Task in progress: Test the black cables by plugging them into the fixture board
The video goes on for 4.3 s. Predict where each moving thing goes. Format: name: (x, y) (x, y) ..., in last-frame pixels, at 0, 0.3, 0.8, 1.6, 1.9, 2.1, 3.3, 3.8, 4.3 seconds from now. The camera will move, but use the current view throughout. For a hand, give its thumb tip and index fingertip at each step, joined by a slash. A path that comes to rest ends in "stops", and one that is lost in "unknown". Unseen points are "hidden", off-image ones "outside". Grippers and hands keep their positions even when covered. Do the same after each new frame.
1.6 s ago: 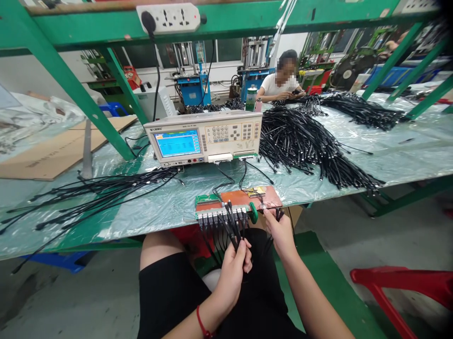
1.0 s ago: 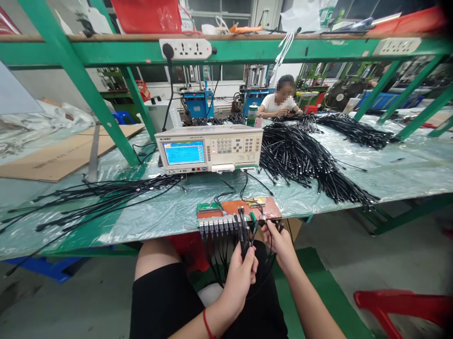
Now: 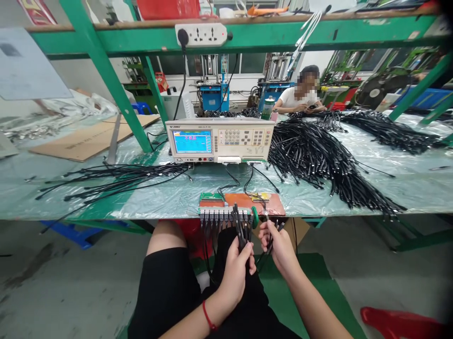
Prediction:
bundle of black cables: (244, 247) (244, 247) (243, 246) (242, 246) (242, 246) (242, 245) (241, 245) (245, 256) (249, 287)
left hand: (253, 241)/(251, 244) (252, 240)/(250, 244) (251, 240)/(250, 244) (251, 240)/(249, 244) (250, 240)/(249, 244) (250, 241)/(249, 245) (250, 241)/(248, 246) (260, 253)/(258, 261) (278, 298)/(280, 305)
right hand: (267, 220)/(261, 227) (269, 221)/(268, 236) (268, 222)/(267, 235) (268, 219)/(269, 235) (268, 218)/(269, 235) (267, 219)/(269, 234) (272, 219)/(266, 225) (287, 245)/(280, 257) (318, 266)/(287, 250)

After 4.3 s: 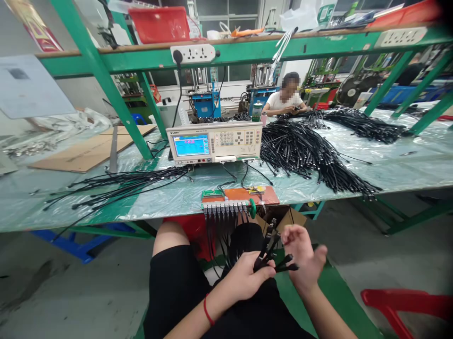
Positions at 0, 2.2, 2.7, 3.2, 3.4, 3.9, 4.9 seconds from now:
bundle of black cables: (251, 264) (238, 261) (230, 233) (231, 232) (234, 232) (236, 236) (236, 235)
single black cable: (287, 268) hidden (305, 218) hidden hidden hidden hidden
left hand: (277, 268)/(279, 274) (258, 264)/(257, 264) (245, 227)/(242, 234) (246, 223)/(241, 231) (250, 225)/(242, 233) (243, 232)/(253, 240) (237, 228)/(243, 231)

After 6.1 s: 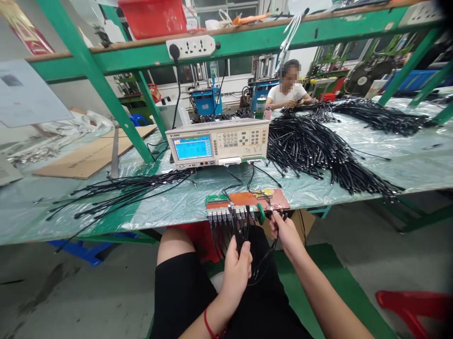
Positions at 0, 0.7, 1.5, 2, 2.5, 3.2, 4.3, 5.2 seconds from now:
left hand: (250, 240)/(247, 241) (248, 238)/(248, 242) (249, 238)/(251, 243) (250, 239)/(247, 246) (251, 238)/(254, 249) (256, 241)/(261, 251) (252, 241)/(258, 252) (255, 239)/(259, 249)
right hand: (273, 211)/(274, 223) (273, 212)/(273, 221) (270, 212)/(275, 221) (276, 214)/(273, 224) (271, 209)/(269, 219) (255, 230)/(254, 234) (273, 213)/(274, 222) (272, 211)/(268, 220)

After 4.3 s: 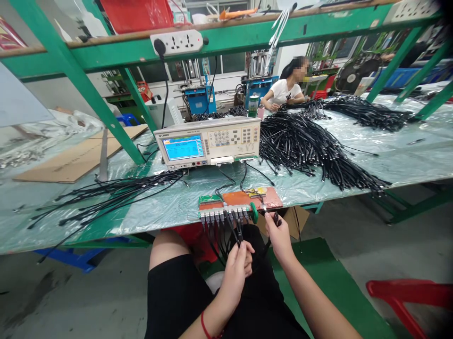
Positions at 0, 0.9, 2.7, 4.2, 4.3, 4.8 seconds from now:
left hand: (244, 241)/(251, 252) (248, 239)/(252, 248) (245, 237)/(250, 246) (255, 240)/(260, 244) (251, 238)/(257, 242) (250, 240)/(255, 250)

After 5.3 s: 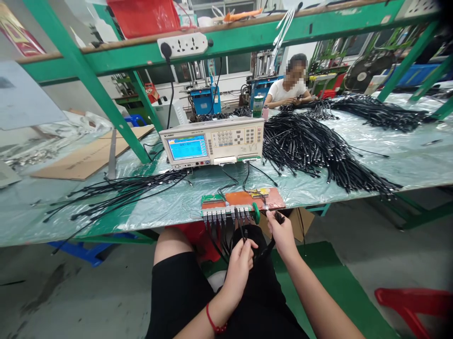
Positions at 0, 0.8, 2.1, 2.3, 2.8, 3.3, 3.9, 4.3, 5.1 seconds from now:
left hand: (249, 239)/(255, 247) (248, 238)/(256, 247) (247, 241)/(246, 230) (248, 244)/(248, 242) (249, 239)/(253, 251) (253, 241)/(256, 257) (259, 244)/(261, 260) (272, 263)/(275, 260) (267, 261)/(275, 259)
right hand: (266, 210)/(270, 221) (267, 209)/(264, 218) (268, 212)/(271, 222) (267, 212)/(271, 224) (272, 210)/(268, 219) (266, 207)/(267, 222) (255, 222)/(255, 229) (269, 214)/(271, 224) (267, 212)/(271, 222)

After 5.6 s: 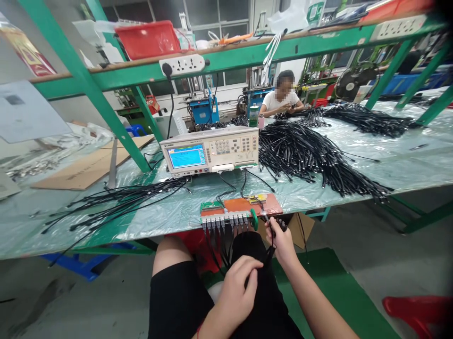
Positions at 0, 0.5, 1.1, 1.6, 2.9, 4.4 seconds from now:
bundle of black cables: (251, 260) (246, 268) (240, 261) (244, 265) (243, 261) (244, 265)
left hand: (255, 272)/(265, 268) (207, 251)/(198, 242) (221, 239)/(225, 240) (194, 260)/(198, 257) (178, 279)/(185, 276) (196, 263)/(201, 256)
right hand: (269, 216)/(265, 225) (263, 216)/(263, 227) (264, 216)/(263, 226) (269, 223)/(267, 223) (268, 220)/(268, 222) (269, 226)/(268, 240)

